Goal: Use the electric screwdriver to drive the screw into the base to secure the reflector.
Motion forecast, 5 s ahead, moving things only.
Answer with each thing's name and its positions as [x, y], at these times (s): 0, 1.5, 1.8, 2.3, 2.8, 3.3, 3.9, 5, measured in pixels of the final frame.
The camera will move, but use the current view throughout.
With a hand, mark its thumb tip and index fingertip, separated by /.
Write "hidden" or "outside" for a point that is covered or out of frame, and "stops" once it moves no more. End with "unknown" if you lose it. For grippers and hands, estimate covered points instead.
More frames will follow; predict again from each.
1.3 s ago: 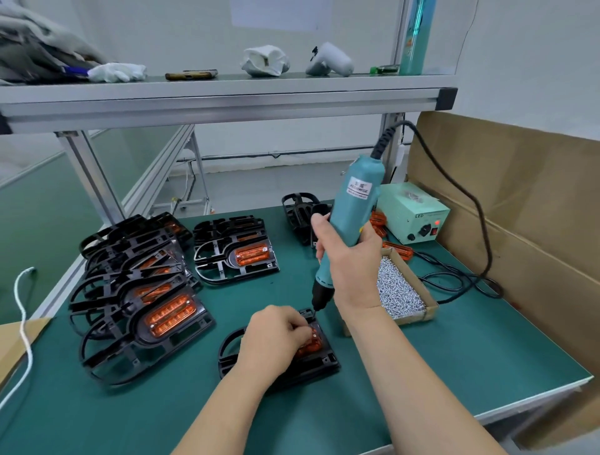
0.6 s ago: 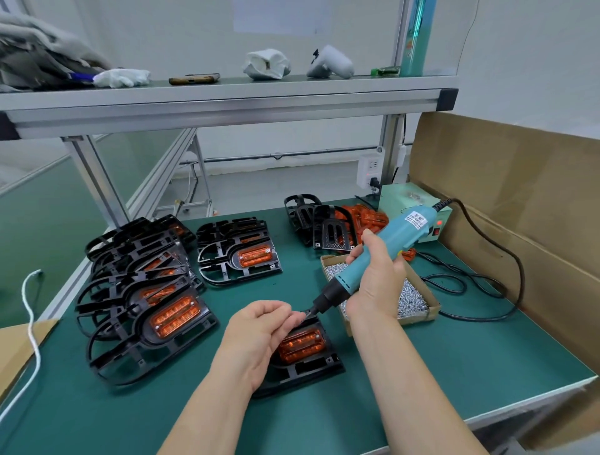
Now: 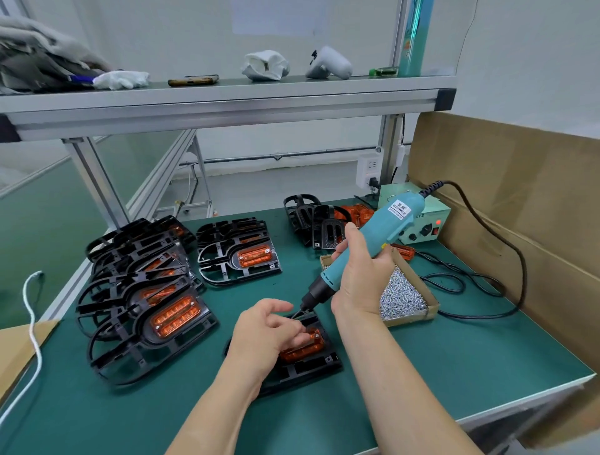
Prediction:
teal electric screwdriver: [369, 244] [347, 240] [313, 240] [277, 242] [255, 248] [242, 253] [241, 258] [395, 273]
small silver screw: [292, 317] hidden [287, 339] hidden hidden hidden hidden hidden
left hand: [296, 326]/[292, 308] [294, 336]/[263, 285] [292, 388]/[257, 317] [292, 385]/[257, 315] [291, 383]/[256, 315] [291, 384]/[258, 316] [292, 382]/[260, 318] [289, 381]/[254, 315]
right hand: [347, 224]/[356, 229] [320, 229]/[332, 229] [284, 237]/[295, 241] [251, 250]/[264, 254] [229, 257]/[242, 256] [222, 270]/[235, 271] [220, 276]/[227, 275] [403, 243]/[394, 255]

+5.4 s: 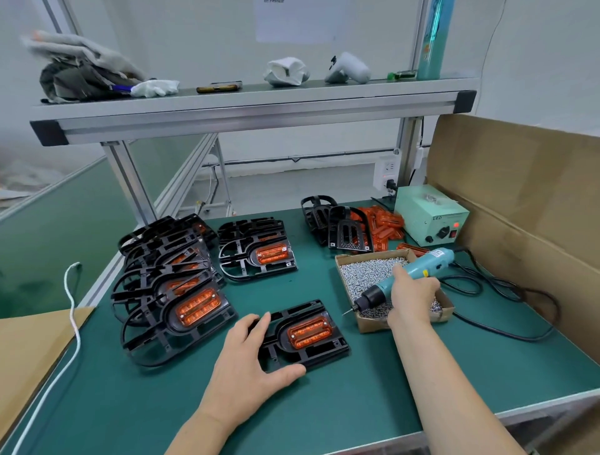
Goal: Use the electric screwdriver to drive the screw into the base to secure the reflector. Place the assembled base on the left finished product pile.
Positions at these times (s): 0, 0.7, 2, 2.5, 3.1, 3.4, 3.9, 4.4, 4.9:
black plastic base with orange reflector: [291, 340] [290, 336] [264, 262] [272, 267] [288, 289] stops
black plastic base: [318, 218] [318, 218] [318, 218] [318, 218] [319, 213] [323, 219] [326, 229] [326, 229] [334, 236]
left hand: [300, 367]/[266, 306] [302, 365]/[257, 296] [282, 275]/[281, 235] [313, 262]/[292, 228] [322, 241]/[312, 228] [318, 242]/[320, 238] [323, 251]/[325, 249] [323, 252]/[325, 251] [333, 270]/[330, 231]
right hand: [396, 264]/[415, 273] [395, 292]/[399, 271] [392, 291]/[385, 277] [391, 290]/[385, 276] [391, 291]/[383, 275] [394, 287]/[384, 276] [393, 288]/[385, 274] [354, 299]/[356, 304] [368, 284]/[366, 297]

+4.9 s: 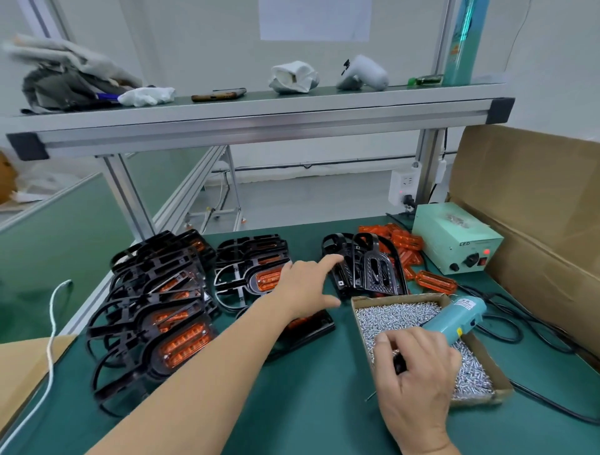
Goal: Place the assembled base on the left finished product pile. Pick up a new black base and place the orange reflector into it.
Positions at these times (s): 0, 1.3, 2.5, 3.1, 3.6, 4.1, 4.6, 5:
black plastic base with orange reflector: [286, 326] [262, 294] [253, 285] [255, 293] stops
black plastic base: [380, 266] [380, 266] [380, 266] [380, 266] [380, 266] [384, 262] [362, 236] [313, 286]
left hand: [341, 303]/[338, 256] [299, 322]/[283, 253] [287, 303]/[271, 253] [296, 314]/[277, 259] [312, 287]/[335, 261] [362, 270]/[353, 260] [334, 266]/[344, 266] [298, 318]/[309, 318]

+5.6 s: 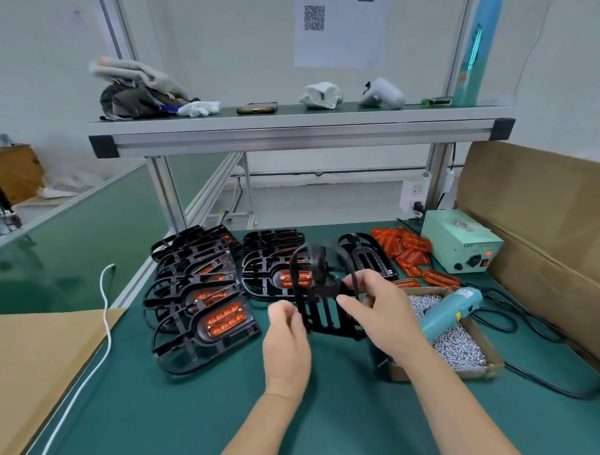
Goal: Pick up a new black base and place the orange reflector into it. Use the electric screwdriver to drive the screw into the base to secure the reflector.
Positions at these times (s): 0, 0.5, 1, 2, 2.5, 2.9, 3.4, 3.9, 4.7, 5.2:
teal electric screwdriver: [439, 321] [439, 321] [439, 321] [439, 321] [439, 321] [439, 321] [439, 321] [439, 321] [436, 321] [448, 311]
black plastic base: [327, 293] [311, 346] [312, 350] [312, 353] [308, 382] [310, 387] [310, 387] [309, 381] [313, 390] [314, 388]
orange reflector: hidden hidden hidden [422, 257] [334, 319] [326, 332] [322, 347] [326, 365] [329, 379] [329, 379]
left hand: [295, 312]/[299, 311] [287, 322]/[294, 320] [290, 324]/[303, 314] [294, 322]/[310, 314] [296, 335]/[317, 330] [316, 339]/[312, 307] [326, 358]/[317, 332] [336, 367]/[323, 340] [300, 361]/[332, 348] [316, 365]/[331, 363]
right hand: [338, 296]/[343, 289] [354, 338]/[322, 332] [415, 271]/[414, 272] [424, 252]/[414, 252] [347, 310]/[339, 306] [338, 321]/[332, 318] [355, 319]/[347, 317] [434, 314]/[431, 304] [421, 309]/[479, 297] [441, 283]/[438, 289]

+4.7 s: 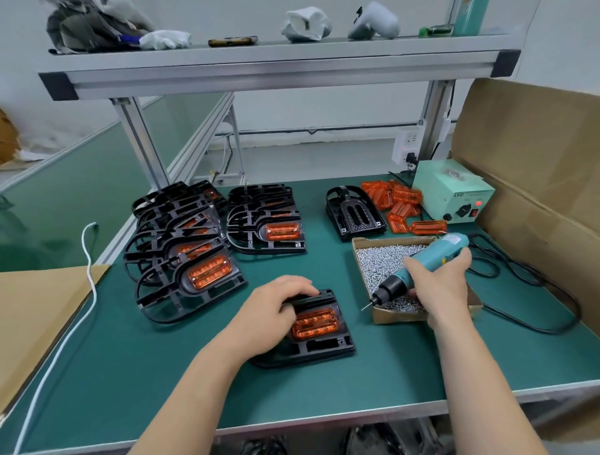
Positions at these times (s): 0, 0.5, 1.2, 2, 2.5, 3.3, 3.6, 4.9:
teal electric screwdriver: [420, 267] [431, 256] [433, 259] [433, 259] [411, 236] [390, 241] stops
small silver screw: hidden hidden hidden hidden hidden [322, 287] [318, 283] [324, 275]
left hand: [285, 308]/[316, 295] [301, 311]/[316, 309] [381, 267]/[385, 257] [388, 267]/[388, 267] [339, 284]/[342, 278] [322, 292]/[319, 285] [319, 289]/[316, 282] [315, 280]/[320, 282]
right hand: [406, 257]/[465, 244] [427, 230]/[424, 236] [437, 231]/[420, 239] [436, 231]/[420, 238] [401, 210]/[403, 215] [381, 218]/[386, 225] stops

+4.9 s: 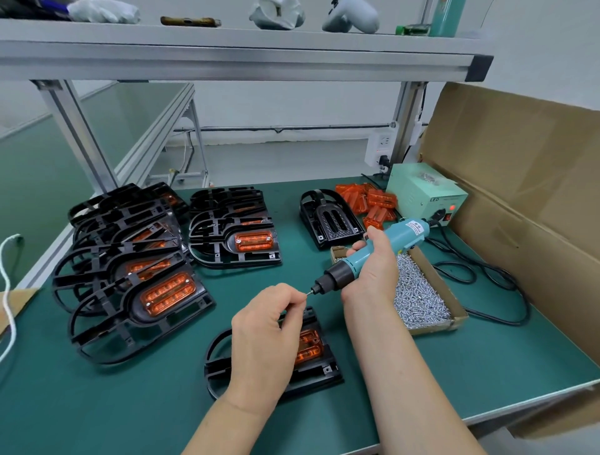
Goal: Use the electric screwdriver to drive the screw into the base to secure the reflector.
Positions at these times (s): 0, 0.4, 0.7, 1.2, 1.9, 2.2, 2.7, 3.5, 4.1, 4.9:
teal electric screwdriver: [373, 254] [372, 255] [376, 253] [399, 239] [364, 234] [347, 233] [318, 236] [351, 223] [411, 260] [411, 264]
small silver screw: [307, 295] [305, 295] [298, 300] [316, 312] [323, 340] hidden hidden hidden hidden hidden
left hand: [296, 300]/[302, 304] [294, 301]/[302, 306] [302, 306]/[301, 269] [309, 332]/[309, 312] [316, 348]/[309, 324] [315, 347]/[310, 323] [316, 347]/[309, 324] [316, 347]/[310, 325] [314, 340]/[313, 328] [359, 286]/[365, 276]
right hand: [362, 227]/[365, 234] [360, 229]/[364, 235] [363, 227]/[368, 234] [380, 219]/[390, 222] [328, 229]/[341, 234] [312, 234]/[326, 238] [286, 251]/[295, 250] [311, 227]/[319, 233] [408, 230]/[405, 239] [405, 236]/[401, 243]

